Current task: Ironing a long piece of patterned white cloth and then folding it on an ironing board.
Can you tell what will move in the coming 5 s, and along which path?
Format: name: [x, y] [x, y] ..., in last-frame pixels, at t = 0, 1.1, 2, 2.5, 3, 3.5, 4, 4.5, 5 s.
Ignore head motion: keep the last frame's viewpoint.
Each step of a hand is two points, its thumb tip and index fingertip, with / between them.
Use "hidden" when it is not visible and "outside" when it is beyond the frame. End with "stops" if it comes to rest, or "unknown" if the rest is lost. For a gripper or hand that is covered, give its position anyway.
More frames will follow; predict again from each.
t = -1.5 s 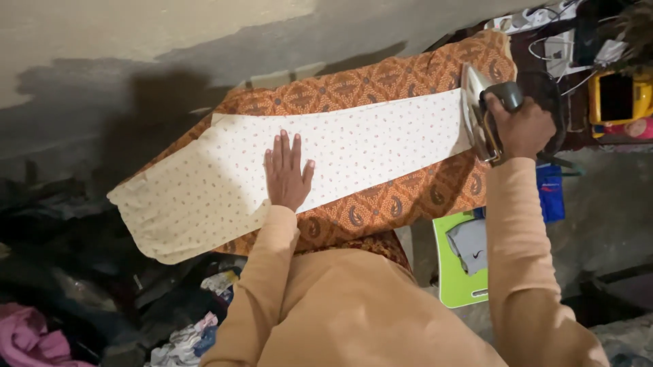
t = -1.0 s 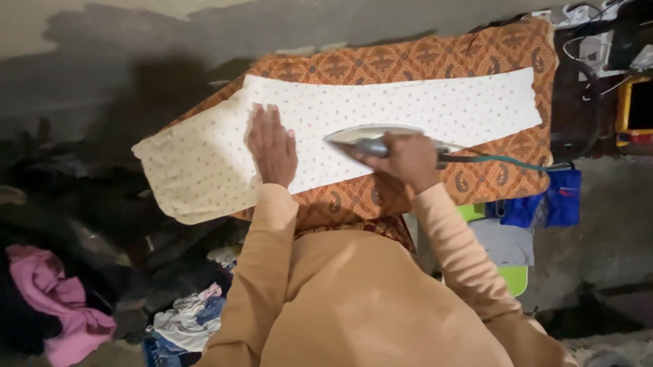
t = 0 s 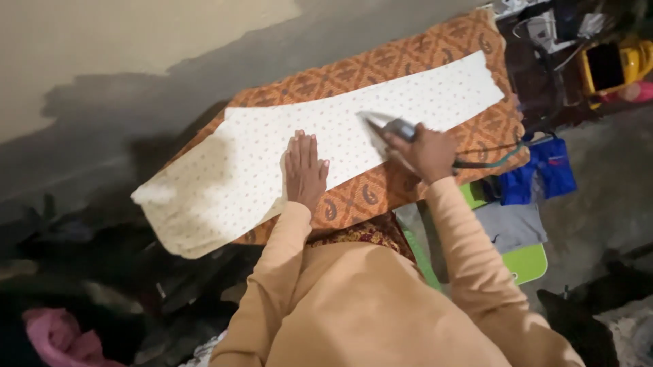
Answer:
white patterned cloth: [306, 143] [306, 143] [306, 143] [306, 143] [306, 143] [312, 158] [292, 155] [264, 166] [252, 174]
clothes iron with grey handle: [404, 143] [391, 145] [511, 90] [542, 84] [536, 85] [530, 86] stops
left hand: [326, 161]/[312, 135] [336, 139]/[314, 116] [343, 137]/[320, 113] [397, 140]/[386, 109] [411, 140]/[402, 108] [415, 140]/[404, 107] [363, 118]/[366, 113] [304, 150]/[301, 140] [225, 179]/[215, 169]
right hand: [389, 136]/[417, 139] [373, 153]/[399, 139] [516, 66]/[542, 83] [546, 62]/[568, 83] [534, 71]/[555, 82] [481, 106]/[506, 101] [437, 99]/[442, 92] [365, 132]/[371, 120] [340, 133]/[350, 130]

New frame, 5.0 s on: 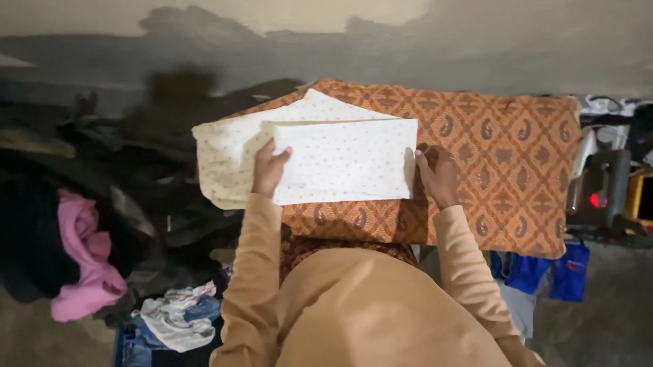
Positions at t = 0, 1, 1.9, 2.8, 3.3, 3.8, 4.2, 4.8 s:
white patterned cloth: [311, 155] [316, 145] [405, 149] [411, 155] stops
clothes iron with grey handle: [600, 186] [600, 186] [600, 186] [600, 186] [607, 179] [627, 178] [489, 191] [407, 173]
left hand: [291, 149]/[284, 136] [246, 150]/[220, 133] [374, 147]/[353, 137] [400, 172]/[400, 145] [433, 182]/[435, 152] [383, 156]/[360, 131] [362, 160]/[337, 143] [351, 158]/[330, 141]
right hand: [417, 151]/[425, 153] [398, 139]/[403, 141] [476, 168]/[501, 158] [475, 158]/[505, 142] [594, 179]/[642, 175] [637, 193]/outside [497, 179]/[519, 182] [392, 166]/[414, 164]

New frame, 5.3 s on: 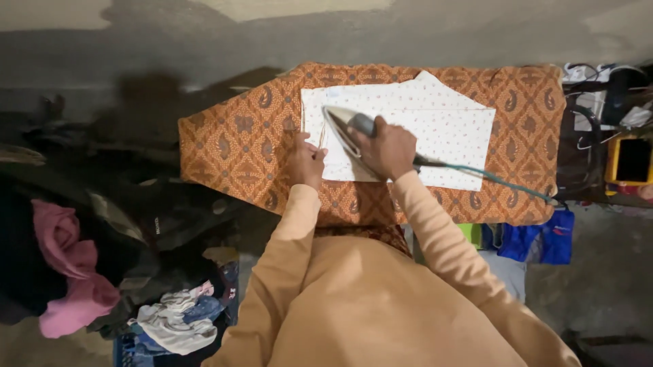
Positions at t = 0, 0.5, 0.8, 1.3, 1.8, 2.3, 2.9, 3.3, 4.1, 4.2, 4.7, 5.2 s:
clothes iron with grey handle: [367, 141] [332, 138] [334, 166] [396, 140] [421, 137] [425, 119] [429, 155] [409, 108] [449, 162] [456, 167] [551, 138] [552, 140]
left hand: [325, 152]/[310, 138] [288, 150]/[278, 146] [256, 130]/[251, 125] [363, 143]/[350, 115] [364, 143]/[349, 115] [366, 142]/[350, 114] [365, 142]/[350, 113] [364, 141]/[349, 113] [389, 133]/[379, 105] [397, 138]/[390, 108] [402, 142]/[395, 112] [403, 143]/[393, 114]
right hand: [351, 129]/[372, 134] [312, 126]/[337, 124] [313, 170]/[333, 158] [381, 127]/[406, 131] [410, 127]/[432, 130] [411, 108]/[434, 115] [410, 150]/[435, 149] [392, 93]/[416, 96] [434, 157]/[457, 155] [439, 161]/[465, 164] [547, 122]/[580, 131] [479, 148]/[487, 150]

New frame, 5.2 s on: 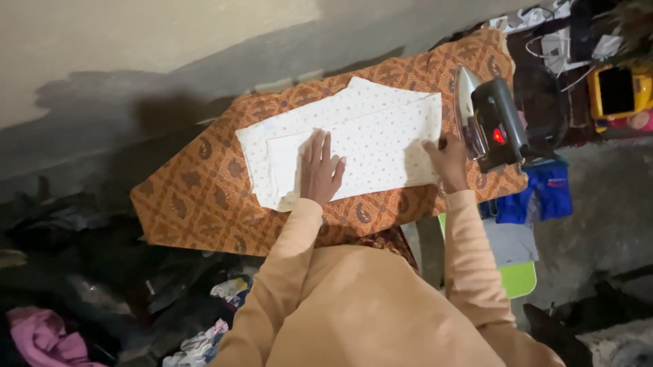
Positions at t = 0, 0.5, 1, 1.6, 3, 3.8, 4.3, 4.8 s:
white patterned cloth: [342, 143] [301, 146] [302, 145] [359, 138] stops
clothes iron with grey handle: [490, 120] [490, 120] [490, 120] [490, 120] [387, 148] [395, 164] [343, 173] [355, 172]
left hand: [342, 158]/[325, 133] [275, 161]/[272, 153] [275, 154]/[254, 146] [331, 141]/[323, 135] [336, 166]/[318, 150] [330, 166]/[314, 155] [268, 149]/[263, 148] [260, 155]/[256, 147]
right hand: [423, 141]/[434, 138] [279, 195]/[280, 173] [337, 140]/[343, 139] [383, 127]/[400, 100] [371, 145]/[399, 145] [381, 158]/[406, 155] [324, 177]/[349, 166] [343, 181]/[365, 171]

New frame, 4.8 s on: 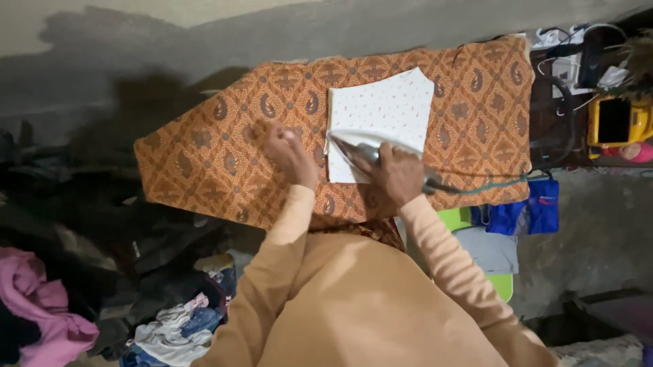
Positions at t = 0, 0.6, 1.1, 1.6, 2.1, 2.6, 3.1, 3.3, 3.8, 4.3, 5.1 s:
white patterned cloth: [377, 126] [377, 126] [377, 126] [388, 123] [385, 104] [378, 113] stops
clothes iron with grey handle: [375, 160] [430, 103] [410, 178] [454, 104] [472, 105] [438, 113] [410, 132] [407, 130] [404, 127] [405, 127] [394, 115]
left hand: [284, 129]/[279, 121] [354, 153]/[339, 125] [346, 129]/[327, 112] [367, 121]/[352, 115] [382, 146]/[395, 138] [350, 135]/[336, 133] [338, 67]/[335, 69] [331, 72]/[332, 71] [334, 72]/[333, 80] [335, 64]/[333, 69] [339, 91]/[318, 69]
right hand: [361, 168]/[384, 161] [423, 84]/[449, 86] [395, 175]/[420, 175] [447, 89]/[473, 93] [468, 88]/[495, 97] [433, 98]/[453, 97] [403, 117]/[432, 127] [401, 116]/[428, 126] [398, 113]/[424, 124] [398, 114]/[425, 126] [385, 104]/[410, 113]

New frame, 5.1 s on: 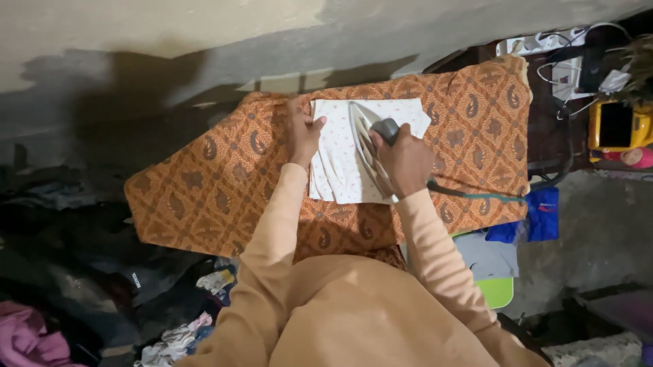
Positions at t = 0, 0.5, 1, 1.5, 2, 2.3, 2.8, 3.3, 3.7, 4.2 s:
clothes iron with grey handle: [382, 146] [345, 141] [348, 179] [387, 158] [359, 131] [354, 127] [413, 125] [355, 169] [349, 191] [387, 120]
left hand: [326, 120]/[304, 99] [318, 164]/[301, 148] [288, 150]/[272, 144] [326, 144]/[315, 125] [336, 153]/[316, 128] [336, 154]/[314, 128] [336, 153]/[315, 128] [256, 146]/[268, 136] [248, 152]/[253, 142] [331, 158]/[302, 140]
right hand: [371, 135]/[398, 143] [329, 126]/[356, 123] [331, 181]/[358, 170] [368, 151]/[398, 146] [339, 121]/[369, 118] [336, 115]/[359, 99] [408, 106]/[430, 106] [333, 166]/[358, 158] [329, 198]/[350, 188] [378, 106]/[405, 106]

